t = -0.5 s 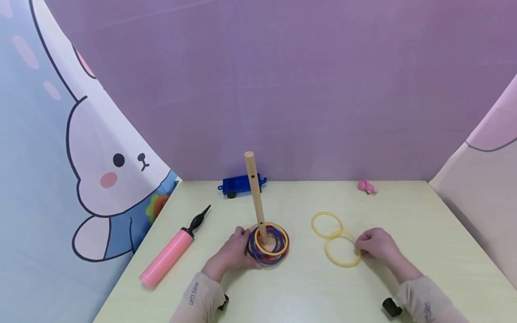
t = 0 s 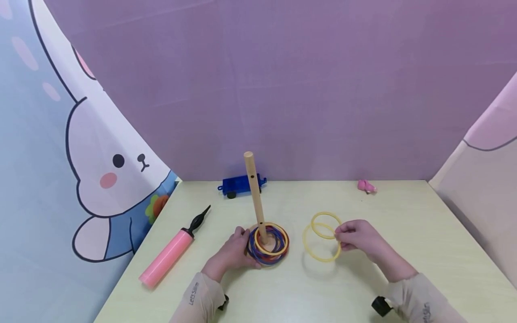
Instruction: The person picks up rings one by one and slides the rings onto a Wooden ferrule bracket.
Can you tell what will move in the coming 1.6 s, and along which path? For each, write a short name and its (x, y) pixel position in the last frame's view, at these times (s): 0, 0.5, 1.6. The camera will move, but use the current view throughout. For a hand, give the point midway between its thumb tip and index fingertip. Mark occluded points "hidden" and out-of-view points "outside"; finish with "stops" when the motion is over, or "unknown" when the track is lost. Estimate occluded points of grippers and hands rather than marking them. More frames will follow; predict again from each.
yellow plastic ring: (322, 242) (305, 240) (277, 208)
right hand: (334, 237) (318, 232) (295, 199)

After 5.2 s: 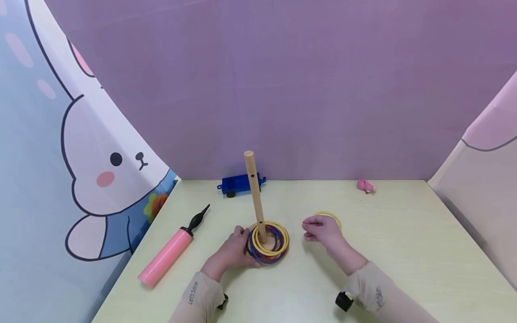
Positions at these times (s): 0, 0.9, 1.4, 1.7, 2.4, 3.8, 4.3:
yellow plastic ring: (326, 224) (327, 225) (328, 231) (328, 232) (316, 233) (282, 211) (263, 183)
right hand: (303, 225) (341, 227) (341, 232) (341, 233) (329, 228) (298, 202) (283, 176)

